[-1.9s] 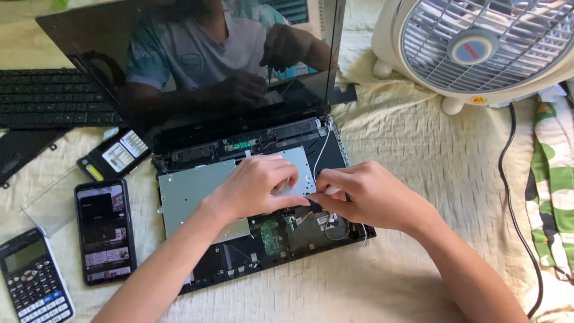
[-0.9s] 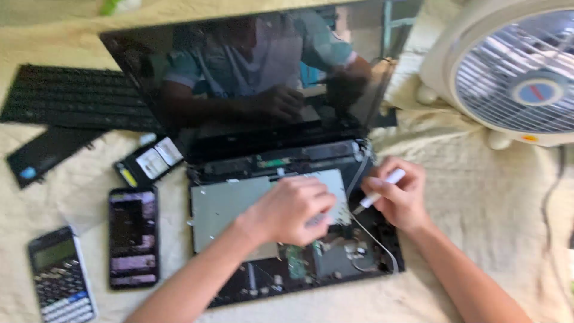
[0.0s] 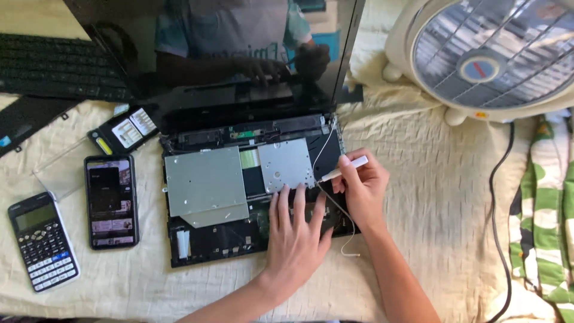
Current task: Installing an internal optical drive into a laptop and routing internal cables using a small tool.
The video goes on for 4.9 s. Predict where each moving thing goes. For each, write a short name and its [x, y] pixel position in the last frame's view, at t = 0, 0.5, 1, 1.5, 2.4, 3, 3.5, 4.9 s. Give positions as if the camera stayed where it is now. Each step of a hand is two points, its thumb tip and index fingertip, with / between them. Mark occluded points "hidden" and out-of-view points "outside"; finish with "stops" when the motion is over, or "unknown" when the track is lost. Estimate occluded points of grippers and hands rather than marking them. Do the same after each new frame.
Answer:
small white screwdriver: [343, 170] [337, 176] [337, 180] [336, 180] [333, 182] [337, 179] [336, 181] [346, 168]
left hand: [331, 226]/[322, 194] [331, 227]/[316, 187] [326, 236]/[315, 187] [325, 231]/[316, 189] [324, 233]/[315, 191] [323, 236]/[313, 197] [324, 237]/[315, 198] [301, 191]/[300, 186]
right hand: [342, 156]/[343, 168] [332, 167]/[335, 175] [335, 171]/[338, 178] [330, 171]/[335, 178] [328, 172]/[334, 180] [332, 166]/[336, 177] [330, 170]/[335, 181] [342, 155]/[346, 164]

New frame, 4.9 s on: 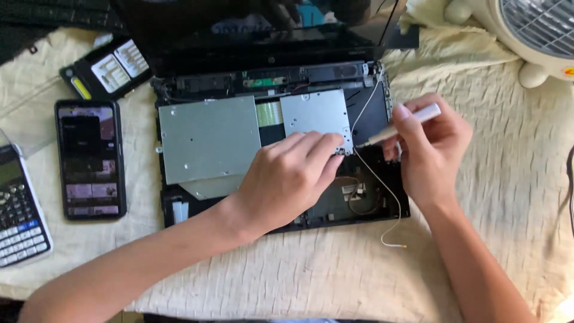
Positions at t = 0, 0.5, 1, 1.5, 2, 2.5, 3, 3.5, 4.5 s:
small white screwdriver: [400, 127] [377, 136] [376, 138] [377, 138] [380, 131] [375, 138] stops
left hand: [335, 156]/[335, 148] [333, 160]/[339, 144] [334, 159]/[331, 157] [331, 155]/[329, 153] [334, 151]/[331, 150] [331, 143]/[327, 146] [331, 142]/[328, 144] [332, 141]/[328, 141] [328, 139]/[326, 137]
right hand: [396, 107]/[400, 122] [371, 122]/[377, 138] [373, 123]/[377, 137] [372, 124]/[377, 137] [374, 120]/[382, 131] [368, 136]/[372, 136] [368, 136]/[370, 138] [370, 137]/[367, 137] [367, 140]/[363, 136]

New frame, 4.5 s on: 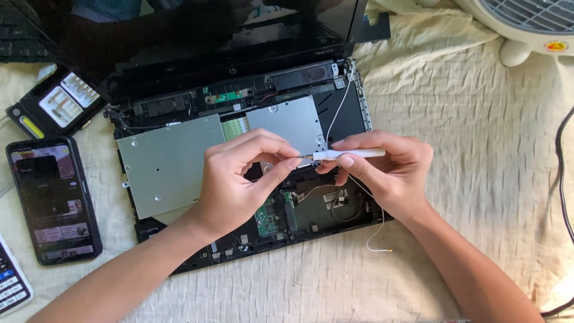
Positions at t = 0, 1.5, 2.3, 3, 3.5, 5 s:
small white screwdriver: [345, 154] [391, 150] [348, 158] [348, 156] [337, 158] [366, 165]
left hand: [297, 161]/[295, 159] [311, 173]/[315, 155] [305, 170]/[313, 157] [304, 172]/[313, 157] [337, 172]/[324, 154] [319, 170]/[340, 166]
right hand: [340, 156]/[337, 151] [377, 146]/[382, 147] [328, 158]/[342, 159] [321, 160]/[344, 160] [315, 145]/[359, 173] [385, 173]/[368, 154]

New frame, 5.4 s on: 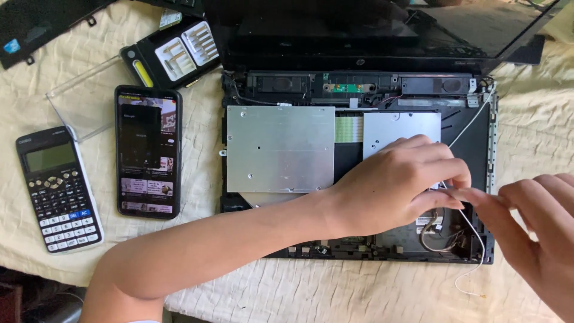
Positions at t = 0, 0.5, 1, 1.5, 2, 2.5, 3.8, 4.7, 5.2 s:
small white screwdriver: [462, 194] [482, 202] [475, 198] [482, 198] [480, 201] [468, 199] [482, 186] [473, 182] [469, 187]
left hand: [462, 208]/[454, 198] [448, 203]/[483, 187] [471, 198]/[483, 197] [470, 201]/[485, 190] [458, 195]/[477, 202] [459, 198]/[493, 191] [428, 156]/[473, 132] [446, 155]/[475, 136] [448, 157]/[474, 135]
right hand: [467, 202]/[507, 216] [495, 211]/[502, 198] [489, 182]/[547, 239] [500, 195]/[502, 196] [442, 202]/[535, 237] [471, 197]/[533, 237] [447, 195]/[465, 190] [441, 177]/[455, 185] [438, 176]/[459, 189]

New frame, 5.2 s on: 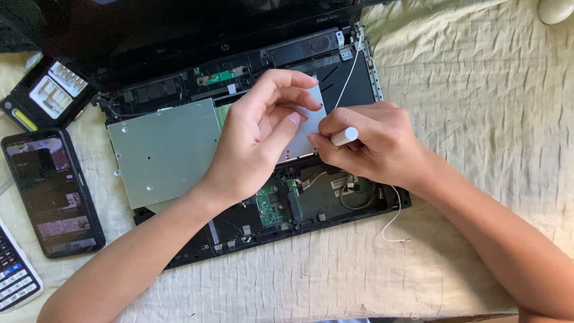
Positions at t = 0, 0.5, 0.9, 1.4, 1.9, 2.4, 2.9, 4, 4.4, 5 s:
small white screwdriver: [342, 138] [347, 141] [347, 142] [346, 142] [353, 136] [345, 133] [352, 130] [352, 135] [348, 141] [346, 137]

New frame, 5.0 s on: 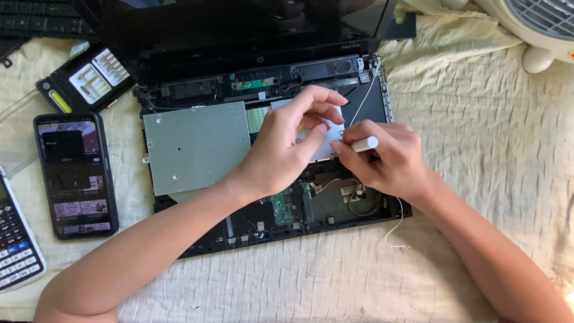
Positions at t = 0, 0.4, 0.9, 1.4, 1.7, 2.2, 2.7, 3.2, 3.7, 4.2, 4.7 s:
small white screwdriver: [361, 145] [364, 148] [361, 142] [362, 148] [360, 144] [373, 136] [364, 136] [359, 140] [365, 142] [360, 142] [360, 145]
right hand: [336, 145]/[350, 147] [338, 147]/[348, 150] [336, 143]/[348, 145] [337, 147]/[349, 151] [335, 146]/[348, 149] [345, 136]/[354, 139] [338, 143]/[349, 147] stops

